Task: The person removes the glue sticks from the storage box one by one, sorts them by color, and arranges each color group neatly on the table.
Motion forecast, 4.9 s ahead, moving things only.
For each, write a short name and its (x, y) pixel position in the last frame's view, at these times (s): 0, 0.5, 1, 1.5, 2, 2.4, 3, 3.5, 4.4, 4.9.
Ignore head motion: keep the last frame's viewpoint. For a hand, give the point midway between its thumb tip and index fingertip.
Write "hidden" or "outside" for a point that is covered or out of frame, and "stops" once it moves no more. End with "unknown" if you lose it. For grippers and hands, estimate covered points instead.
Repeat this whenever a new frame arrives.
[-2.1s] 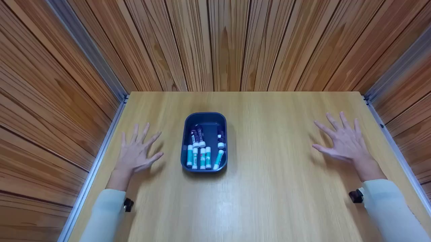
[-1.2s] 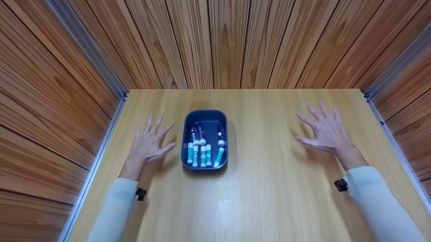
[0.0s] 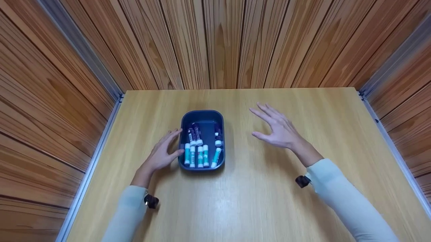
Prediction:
right hand: (255, 122) (244, 119) (234, 116) (222, 116) (212, 119) (206, 120) (199, 126) (198, 128) (197, 131) (197, 134)

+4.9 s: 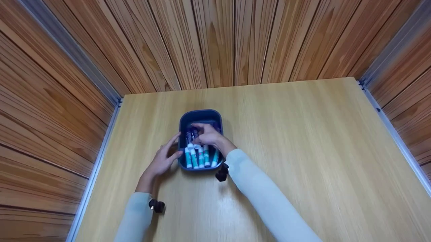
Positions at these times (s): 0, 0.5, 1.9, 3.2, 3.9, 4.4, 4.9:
purple glue stick: (195, 136) (196, 138) (199, 124) (243, 109) (246, 114) (246, 122) (246, 124)
right hand: (195, 134) (196, 134) (200, 119) (246, 103) (250, 109) (249, 116) (249, 119)

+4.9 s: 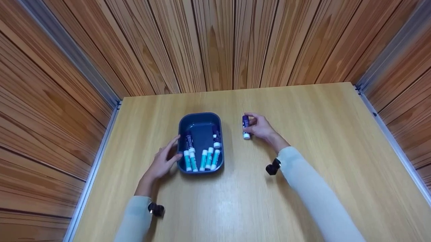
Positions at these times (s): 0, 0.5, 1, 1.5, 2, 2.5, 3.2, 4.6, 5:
right hand: (248, 122) (247, 122) (248, 117) (236, 113) (213, 115) (198, 123) (192, 134) (191, 142) (190, 144)

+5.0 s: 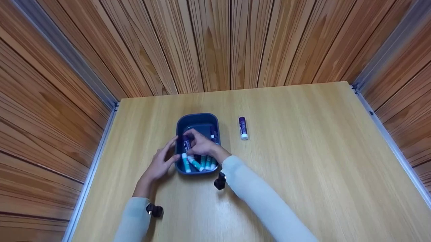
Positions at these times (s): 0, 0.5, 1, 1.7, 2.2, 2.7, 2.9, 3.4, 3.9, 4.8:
purple glue stick: (187, 145) (188, 145) (188, 141) (202, 132) (214, 129) (230, 125) (237, 124) (248, 124) (252, 126) (251, 127)
right hand: (188, 145) (189, 142) (189, 137) (203, 127) (215, 123) (233, 120) (239, 119) (251, 120) stops

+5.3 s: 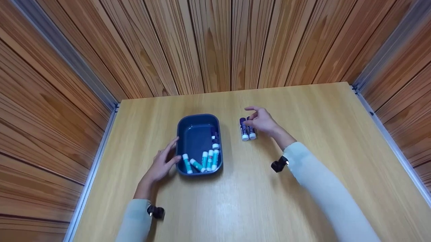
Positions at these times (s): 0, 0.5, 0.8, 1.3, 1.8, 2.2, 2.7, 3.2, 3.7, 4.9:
purple glue stick: (215, 138) (215, 138) (215, 138) (215, 138) (205, 142) (200, 143) (186, 141) (186, 141) (185, 142) (185, 146)
right hand: (248, 117) (229, 120) (215, 122) (200, 130) (197, 133) (197, 131) (197, 130) (193, 133) (189, 138) (187, 142)

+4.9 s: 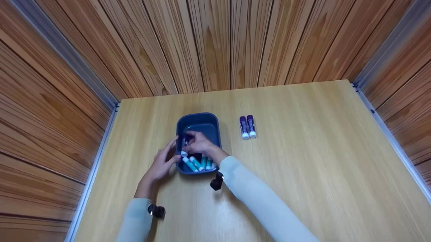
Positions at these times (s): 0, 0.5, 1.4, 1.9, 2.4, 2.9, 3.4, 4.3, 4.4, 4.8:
purple glue stick: (185, 145) (185, 145) (193, 134) (205, 127) (223, 121) (241, 120) (252, 120) (258, 123) stops
right hand: (187, 141) (187, 141) (195, 129) (207, 121) (226, 115) (244, 115) (255, 114) (261, 117) stops

